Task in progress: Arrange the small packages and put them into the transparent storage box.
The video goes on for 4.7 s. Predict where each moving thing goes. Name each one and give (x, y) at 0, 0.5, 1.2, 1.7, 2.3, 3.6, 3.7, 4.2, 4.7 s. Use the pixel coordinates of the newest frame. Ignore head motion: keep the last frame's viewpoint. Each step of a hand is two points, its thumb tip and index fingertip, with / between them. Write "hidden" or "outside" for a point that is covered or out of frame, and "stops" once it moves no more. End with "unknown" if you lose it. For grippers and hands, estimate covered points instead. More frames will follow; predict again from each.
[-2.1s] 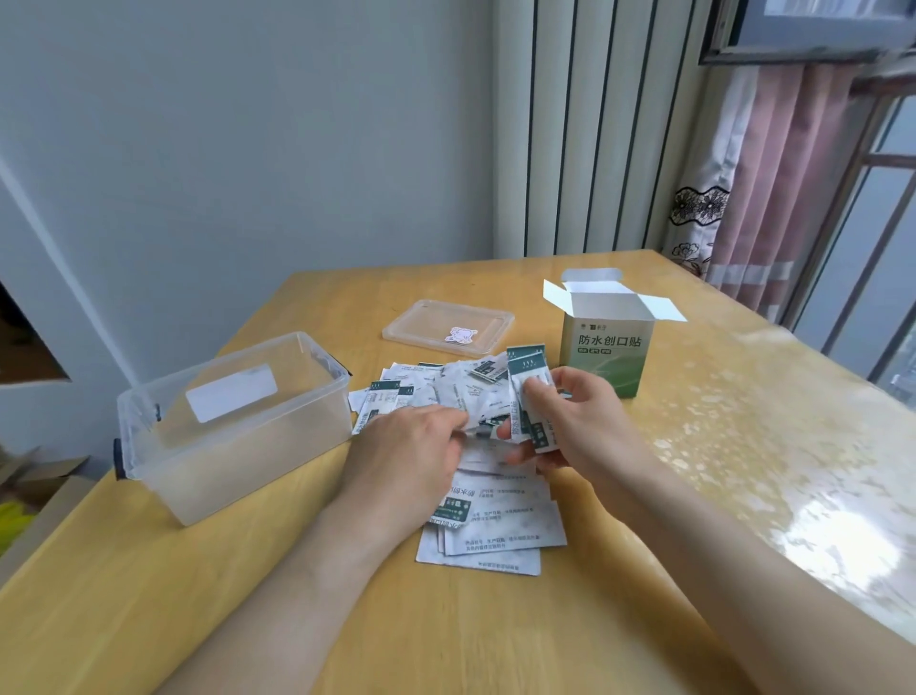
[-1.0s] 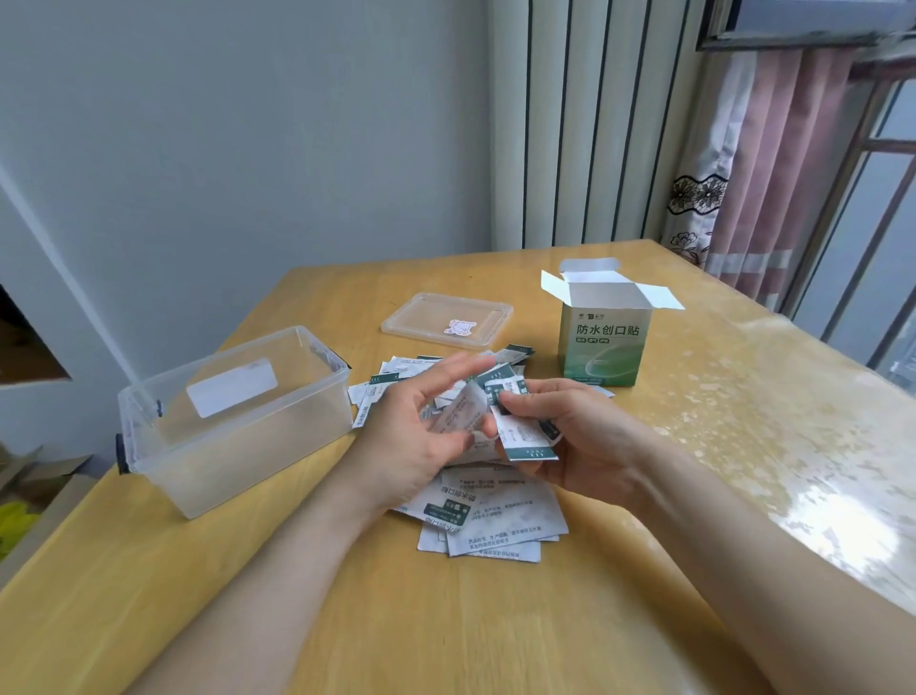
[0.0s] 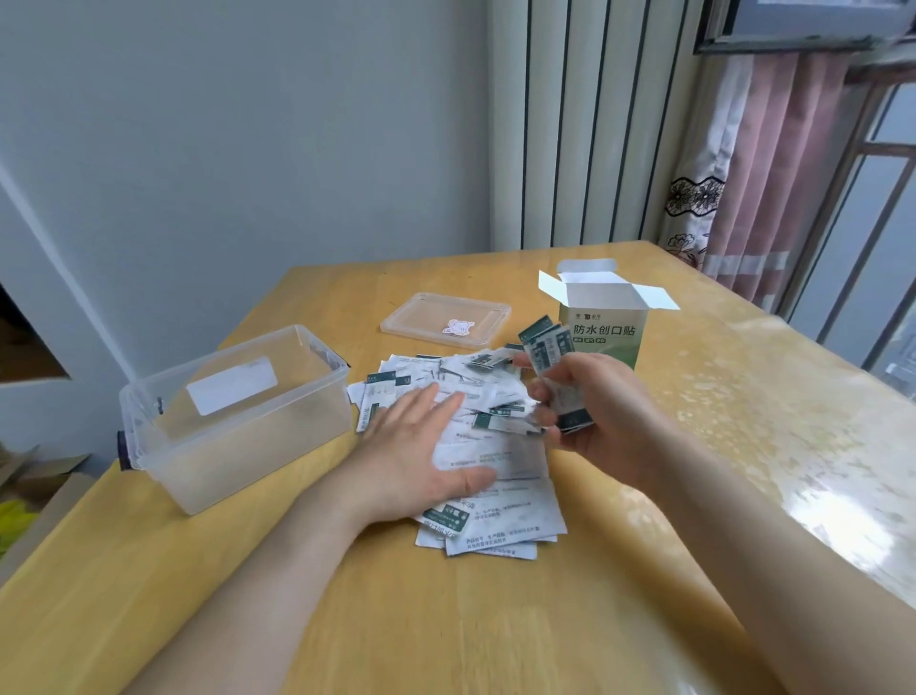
stack of green-and-white bandage packets: (557, 373) (520, 389) (531, 377) (501, 416) (545, 387) (632, 301) (590, 323) (507, 380) (508, 407)
left hand: (493, 469)/(464, 385) (473, 443)/(469, 447) (560, 450)/(526, 343) (527, 468)/(529, 339) (478, 449)/(479, 397) (410, 345)/(402, 335) (432, 353)/(422, 338) (485, 363)/(490, 353) (493, 383)/(497, 405)
right hand: (544, 379)/(512, 366) (498, 389)/(519, 432) (531, 352)/(501, 370) (467, 421)/(473, 434) (507, 432)/(533, 418) (566, 319)/(595, 339) (535, 334)/(561, 350) (486, 386)/(496, 393) (478, 365)/(450, 387)

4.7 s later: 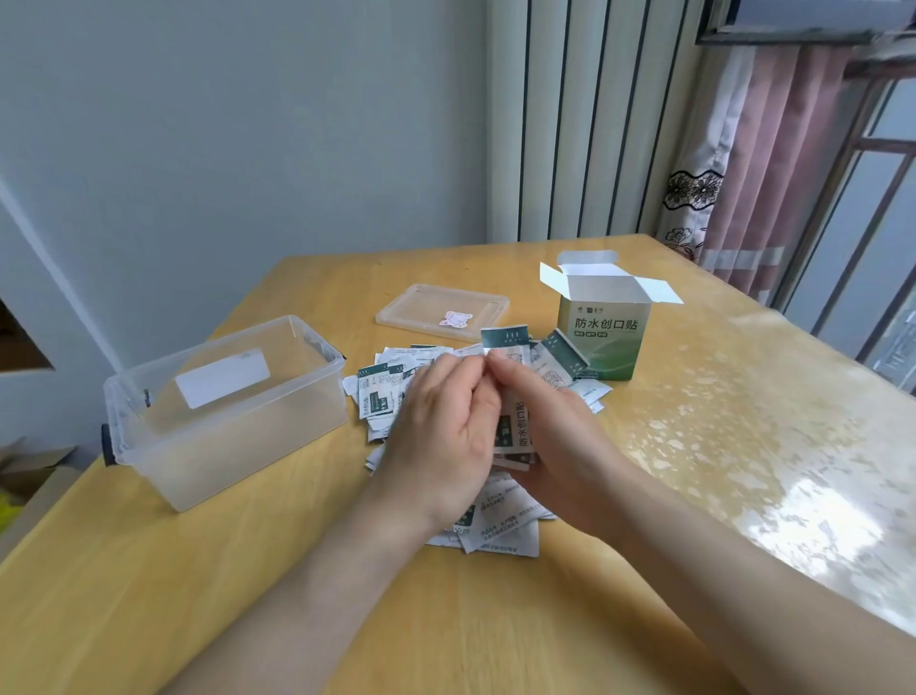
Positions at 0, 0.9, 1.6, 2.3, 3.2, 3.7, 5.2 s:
stack of green-and-white bandage packets: (511, 401) (512, 375) (555, 413) (531, 426) (502, 426) (479, 414) (487, 403)
left hand: (496, 376)/(498, 399) (544, 466)/(521, 314) (491, 472)/(487, 466) (490, 364)/(486, 368) (484, 376)/(494, 403) (471, 358)/(451, 402) (500, 398)/(486, 379)
right hand: (480, 357)/(451, 380) (487, 402)/(504, 432) (535, 457)/(556, 459) (496, 340)/(466, 407) (478, 354)/(477, 432) (458, 433)/(458, 438) (477, 365)/(437, 390)

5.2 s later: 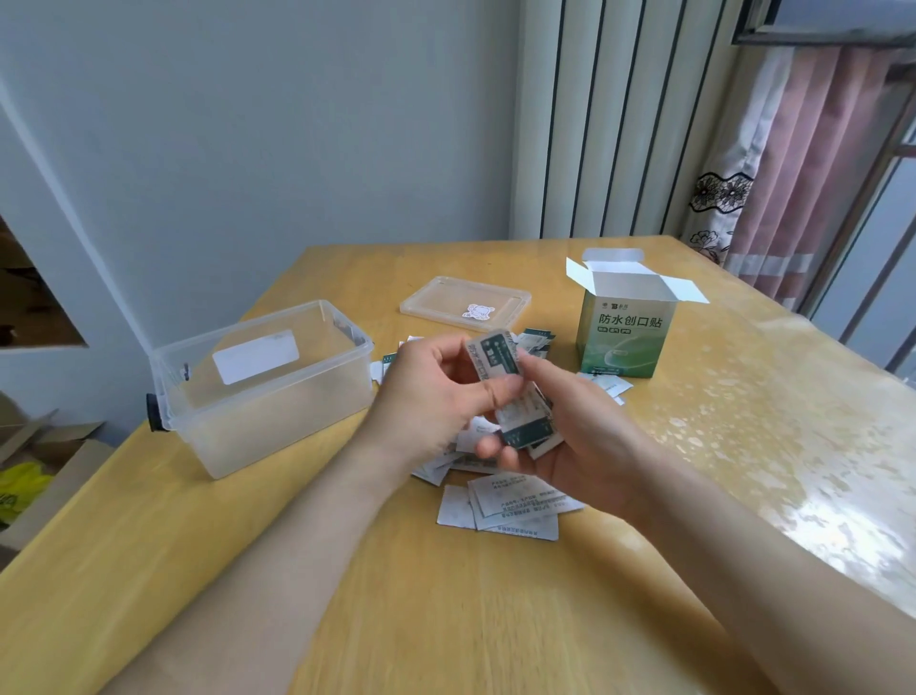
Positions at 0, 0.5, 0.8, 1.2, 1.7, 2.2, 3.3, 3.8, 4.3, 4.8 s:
stack of green-and-white bandage packets: (512, 390) (529, 396) (497, 378) (492, 381) (487, 375) (479, 416) (459, 355) (261, 296) (220, 405) (220, 417)
left hand: (525, 386)/(512, 367) (532, 378)/(540, 339) (502, 365)/(490, 351) (516, 345)/(504, 360) (496, 328)/(486, 369) (496, 334)/(469, 386) (512, 411)/(504, 298) (272, 324)/(252, 243) (167, 351)/(199, 342) (169, 345)/(196, 339)
right hand: (504, 353)/(464, 375) (521, 332)/(486, 360) (520, 356)/(501, 375) (500, 365)/(492, 374) (489, 358)/(470, 376) (465, 433)/(481, 436) (443, 343)/(426, 355) (270, 315)/(284, 319) (223, 418)/(249, 407) (236, 390)/(230, 385)

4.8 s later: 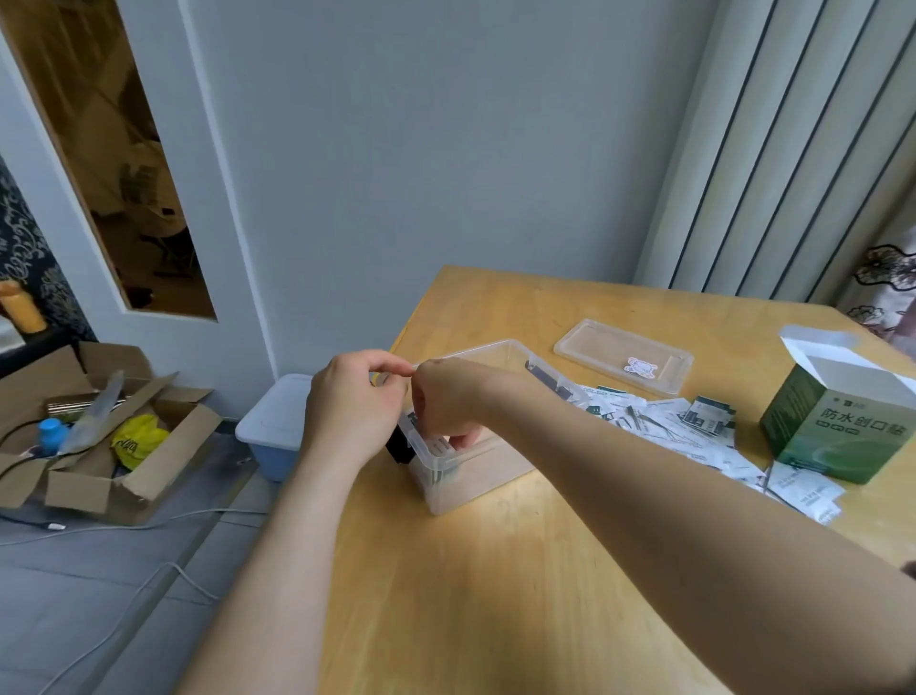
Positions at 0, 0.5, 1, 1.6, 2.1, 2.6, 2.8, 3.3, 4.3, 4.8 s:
stack of green-and-white bandage packets: hidden hidden (691, 467) (750, 430) (769, 448) (729, 432) (739, 446) (764, 460) (820, 506) (808, 482)
left hand: (390, 370)/(415, 368) (455, 346)/(484, 345) (694, 489)/(664, 440) (736, 454)/(727, 417) (733, 554)/(735, 542) (716, 407)/(710, 426) (722, 423)/(702, 457) (794, 479)/(747, 371) (844, 606)/(876, 402) (798, 552)/(844, 394)
right hand: (433, 419)/(434, 416) (568, 344)/(561, 353) (717, 488)/(691, 456) (762, 445)/(777, 482) (772, 442)/(750, 440) (748, 447)/(716, 437) (734, 460)/(708, 459) (749, 457)/(742, 464) (756, 456)/(781, 493) (778, 501)/(777, 500)

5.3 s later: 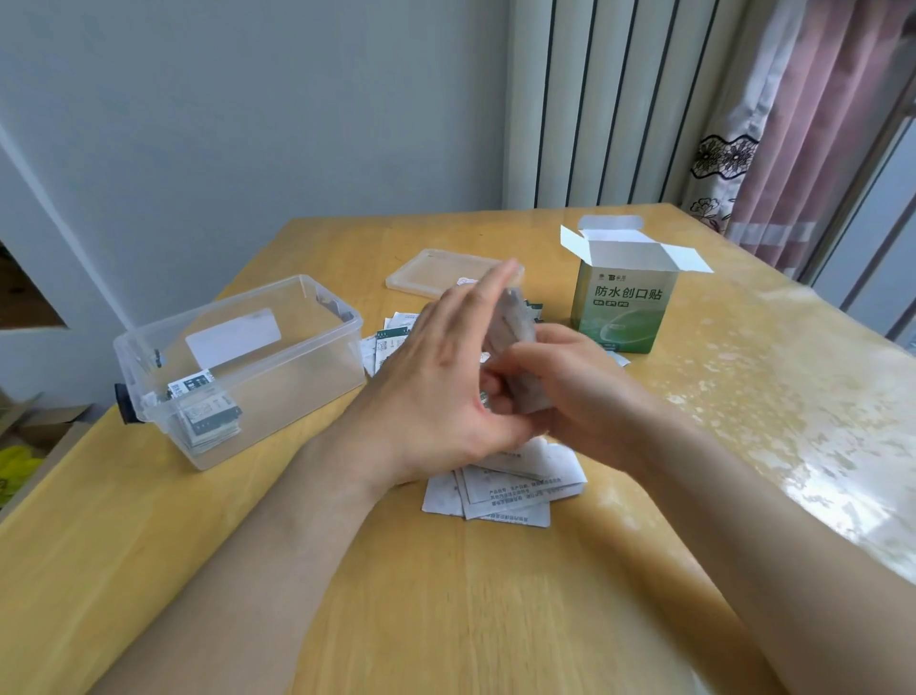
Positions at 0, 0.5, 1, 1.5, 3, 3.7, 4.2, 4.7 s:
stack of green-and-white bandage packets: (517, 351) (540, 339) (546, 314) (530, 314) (509, 341) (466, 350) (394, 290) (265, 298)
left hand: (540, 415)/(522, 260) (494, 402)/(483, 424) (490, 318)/(510, 313) (501, 353)/(486, 333) (548, 409)/(550, 298) (447, 313)/(431, 370) (398, 273)/(400, 264) (238, 278)/(232, 264)
right hand: (492, 368)/(473, 371) (518, 362)/(537, 384) (495, 311)/(501, 334) (487, 293)/(499, 345) (492, 373)/(476, 353) (432, 378)/(440, 355) (381, 313)/(414, 291) (252, 300)/(250, 318)

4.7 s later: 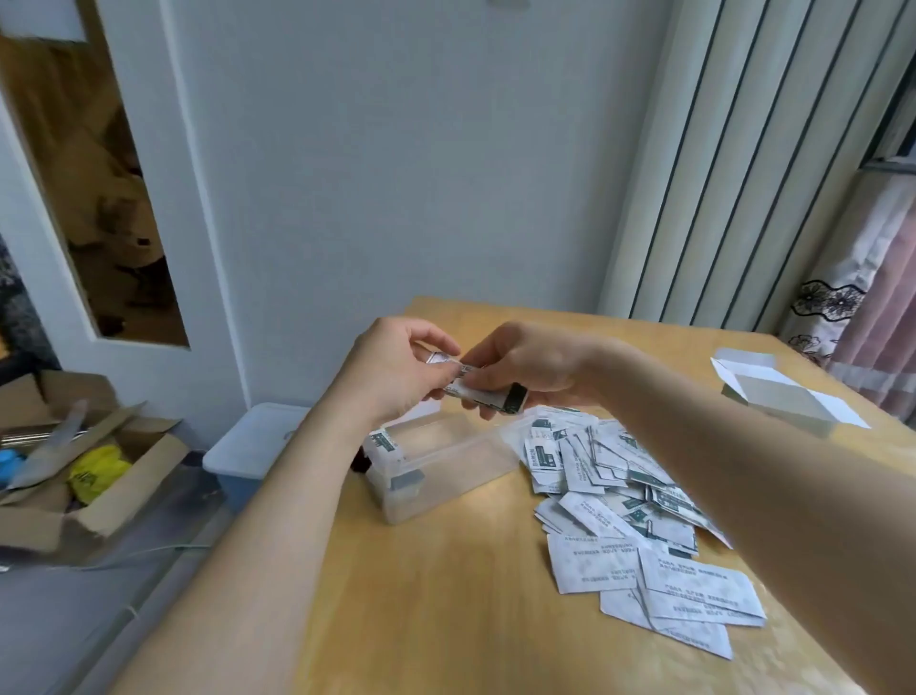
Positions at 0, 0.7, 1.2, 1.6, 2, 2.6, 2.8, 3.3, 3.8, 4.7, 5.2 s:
stack of green-and-white bandage packets: (477, 384) (429, 449) (433, 454) (436, 465) (436, 469) (433, 468) (433, 469) (433, 466) (431, 464) (438, 461) (438, 461)
left hand: (458, 364)/(459, 353) (387, 412)/(414, 424) (379, 402)/(403, 422) (376, 430)/(392, 449) (379, 431)/(389, 448) (371, 434)/(387, 455) (372, 433)/(384, 451) (372, 434)/(391, 457) (375, 426)/(395, 449) (616, 491)/(588, 475) (598, 430)/(604, 431)
right hand: (467, 385)/(457, 397) (435, 426)/(444, 427) (432, 429)/(448, 429) (434, 428)/(446, 428) (418, 451)/(419, 436) (418, 442)/(435, 431) (427, 434)/(435, 422) (410, 449)/(438, 429) (409, 429)/(434, 420) (644, 504)/(633, 474) (660, 499)/(667, 443)

